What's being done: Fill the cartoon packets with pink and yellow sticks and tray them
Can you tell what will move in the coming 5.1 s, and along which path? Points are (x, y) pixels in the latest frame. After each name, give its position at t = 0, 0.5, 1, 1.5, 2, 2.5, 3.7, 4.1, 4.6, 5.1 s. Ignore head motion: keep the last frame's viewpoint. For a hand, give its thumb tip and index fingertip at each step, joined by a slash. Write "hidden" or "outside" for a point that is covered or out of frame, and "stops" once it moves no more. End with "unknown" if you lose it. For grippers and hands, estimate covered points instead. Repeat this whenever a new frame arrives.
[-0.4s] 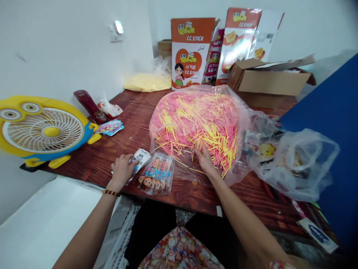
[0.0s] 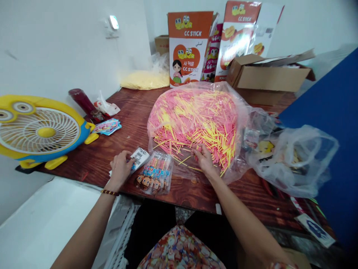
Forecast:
clear cartoon packet: (137, 160) (127, 161) (128, 165) (130, 170) (138, 177) (162, 195) (166, 196) (176, 193) stops
bunch of pink and yellow sticks: hidden hidden hidden hidden hidden hidden (197, 156) (203, 157) (200, 159) (187, 165)
left hand: (133, 159)/(131, 156) (126, 155)/(124, 156) unknown
right hand: (193, 150)/(193, 148) (197, 149)/(196, 147) (207, 147)/(206, 149) (207, 159)/(202, 159) (205, 154)/(202, 155) (201, 145)/(206, 150) (194, 156)/(192, 158) (201, 153)/(198, 152) (194, 162)/(190, 164) (187, 169)/(184, 173)

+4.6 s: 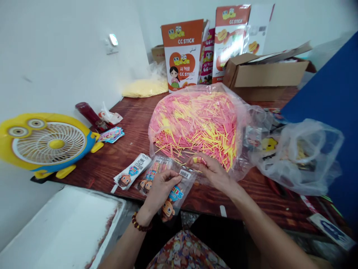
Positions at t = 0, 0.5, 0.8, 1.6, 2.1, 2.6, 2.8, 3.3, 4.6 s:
clear cartoon packet: (176, 193) (176, 194) (177, 194) (181, 191) (180, 189) (178, 177) (174, 174) (170, 173) (170, 196)
bunch of pink and yellow sticks: (198, 160) (186, 167) (186, 167) (200, 158) (194, 161) (180, 161) (176, 166) (172, 167) (172, 181)
left hand: (183, 177)/(181, 181) (180, 179)/(178, 189) (180, 181)/(180, 189) (180, 182)/(183, 189) (180, 180)/(183, 182) (178, 169)/(179, 169) (173, 166)/(175, 165) (166, 164)/(170, 162) (179, 186)/(180, 188)
right hand: (193, 163)/(189, 165) (186, 171)/(184, 175) (185, 171)/(183, 175) (202, 146)/(197, 149) (192, 155)/(185, 155) (180, 158)/(174, 150) (180, 160)/(174, 152) (176, 160)/(174, 157) (176, 172)/(174, 176)

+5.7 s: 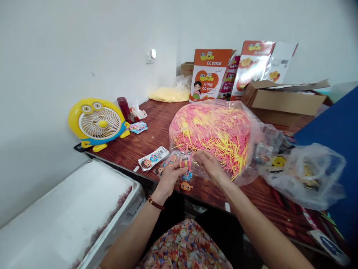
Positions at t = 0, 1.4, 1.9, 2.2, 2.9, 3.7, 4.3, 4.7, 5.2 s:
clear cartoon packet: (186, 173) (184, 179) (186, 183) (188, 185) (189, 187) (175, 165) (176, 162) stops
bunch of pink and yellow sticks: (185, 164) (184, 172) (187, 177) (190, 178) (190, 179) (177, 160) hidden hidden hidden
left hand: (191, 167)/(190, 167) (187, 177)/(186, 173) (190, 183)/(191, 178) (193, 184)/(193, 178) (193, 185)/(194, 179) (170, 169)/(167, 159) (157, 159)/(156, 155) (158, 154)/(154, 153) unknown
right hand: (195, 152)/(197, 157) (200, 162)/(199, 164) (206, 149)/(204, 152) (201, 152)/(200, 154) (195, 162)/(194, 166) (179, 154)/(184, 158) (203, 156)/(206, 162) (233, 161)/(230, 162) (231, 160)/(227, 159)

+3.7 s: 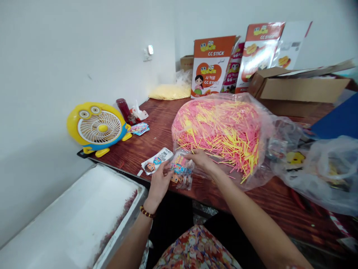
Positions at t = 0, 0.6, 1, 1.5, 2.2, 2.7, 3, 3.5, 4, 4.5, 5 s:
clear cartoon packet: (157, 161) (157, 161) (157, 161) (160, 163) (167, 167) (193, 189) (193, 191) (193, 191) (194, 192) stops
left hand: (174, 172)/(171, 162) (161, 162)/(159, 157) (161, 156)/(157, 155) unknown
right hand: (184, 156)/(188, 159) (210, 155)/(213, 162) (243, 159)/(239, 160) (240, 158)/(236, 157) (230, 152)/(229, 154) (217, 152)/(216, 153) (215, 157)/(212, 154) (213, 155)/(213, 160) (215, 154)/(217, 160) (219, 157)/(216, 157) (219, 160)/(217, 160)

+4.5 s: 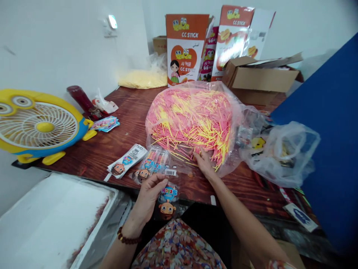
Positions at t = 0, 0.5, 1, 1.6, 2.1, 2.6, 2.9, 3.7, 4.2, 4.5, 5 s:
clear cartoon packet: (169, 193) (170, 193) (175, 187) (170, 191) (176, 188) (175, 183) (175, 177) (165, 166) (163, 180) (153, 165) (157, 164)
bunch of pink and yellow sticks: hidden (198, 153) (201, 151) (184, 163) (203, 154) (189, 163) (182, 161) (167, 162) (164, 172) (152, 155) (155, 156)
left hand: (169, 180)/(167, 179) (172, 177)/(168, 177) (178, 171)/(176, 177) (177, 176)/(172, 181) (179, 177)/(176, 187) (177, 176)/(178, 180) (176, 170)/(176, 171) (161, 161)/(167, 159) (158, 176)/(156, 164) (149, 161)/(147, 155) (153, 163)/(154, 159)
right hand: (194, 150)/(191, 149) (194, 153)/(192, 153) (201, 147)/(199, 144) (183, 165)/(182, 171) (200, 149)/(196, 148) (184, 160)/(180, 159) (182, 160)/(177, 148) (176, 156)/(175, 159) (167, 160)/(171, 161) (158, 146)/(161, 149) (165, 161)/(167, 160)

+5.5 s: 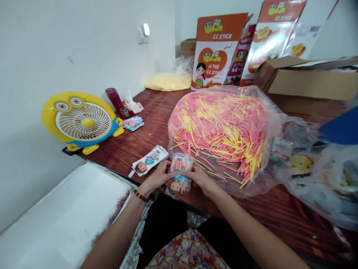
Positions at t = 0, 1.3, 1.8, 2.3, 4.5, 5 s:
stack of filled cartoon packets: (179, 176) (181, 170) (159, 175) (109, 214) outside outside
left hand: (176, 173)/(175, 167) (184, 181)/(178, 161) (172, 187)/(166, 163) (84, 207)/(109, 189) outside outside
right hand: (181, 172)/(182, 170) (178, 182)/(182, 167) unknown

